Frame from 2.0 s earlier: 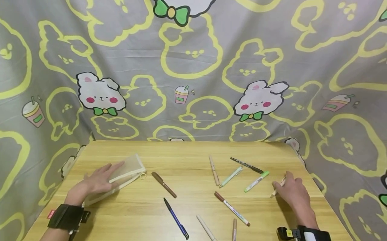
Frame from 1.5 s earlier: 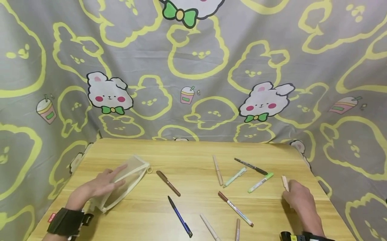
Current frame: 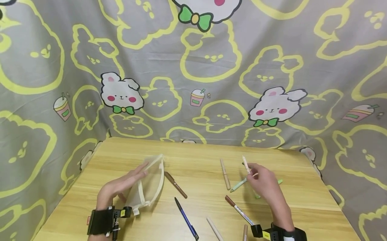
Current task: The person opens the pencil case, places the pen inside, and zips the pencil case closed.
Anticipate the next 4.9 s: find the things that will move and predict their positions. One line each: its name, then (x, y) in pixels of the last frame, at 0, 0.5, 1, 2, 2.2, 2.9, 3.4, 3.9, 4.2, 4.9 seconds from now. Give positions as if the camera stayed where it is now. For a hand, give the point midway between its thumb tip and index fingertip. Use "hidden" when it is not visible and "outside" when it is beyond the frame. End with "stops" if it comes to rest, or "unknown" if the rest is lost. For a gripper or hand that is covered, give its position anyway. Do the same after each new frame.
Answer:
cream pen: (248, 168) (228, 173) (220, 175) (164, 174) (158, 180) hidden hidden hidden hidden hidden
right hand: (253, 171) (234, 175) (225, 178) (170, 177) (162, 177) (174, 174) (223, 177) (257, 181) (268, 186) (274, 193)

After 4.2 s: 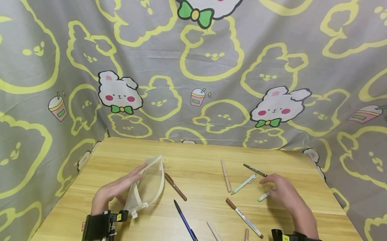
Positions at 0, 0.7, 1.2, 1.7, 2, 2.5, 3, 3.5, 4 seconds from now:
white highlighter with green cap: (265, 195) (264, 192) (263, 195) (255, 179) (246, 179) (217, 179) (184, 181) (164, 183) (144, 184)
right hand: (270, 189) (276, 196) (275, 198) (261, 184) (248, 182) (221, 183) (190, 184) (170, 182) (154, 178)

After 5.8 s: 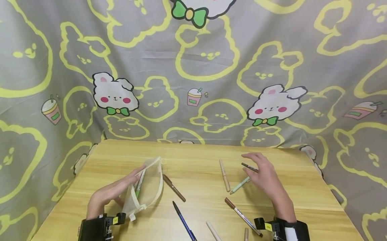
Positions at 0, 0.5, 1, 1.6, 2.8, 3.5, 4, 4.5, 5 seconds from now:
black pen: (251, 168) (251, 168) (255, 170) (264, 166) (232, 165) (213, 174) (202, 177) (164, 180) (146, 185)
right hand: (248, 162) (267, 166) (267, 173) (274, 171) (244, 169) (224, 178) (213, 182) (176, 187) (152, 183)

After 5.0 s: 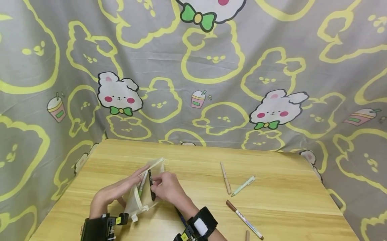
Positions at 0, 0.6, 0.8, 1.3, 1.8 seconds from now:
black pen: (152, 185) (144, 184) stops
right hand: (155, 184) (172, 183) (189, 182) (213, 186) (242, 187)

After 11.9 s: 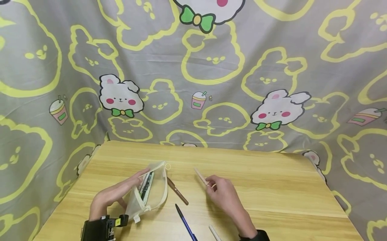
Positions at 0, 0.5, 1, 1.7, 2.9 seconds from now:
slim beige pen: (204, 180) (172, 185) (154, 184) hidden hidden
right hand: (210, 185) (180, 191) (156, 185) (171, 189) (237, 199)

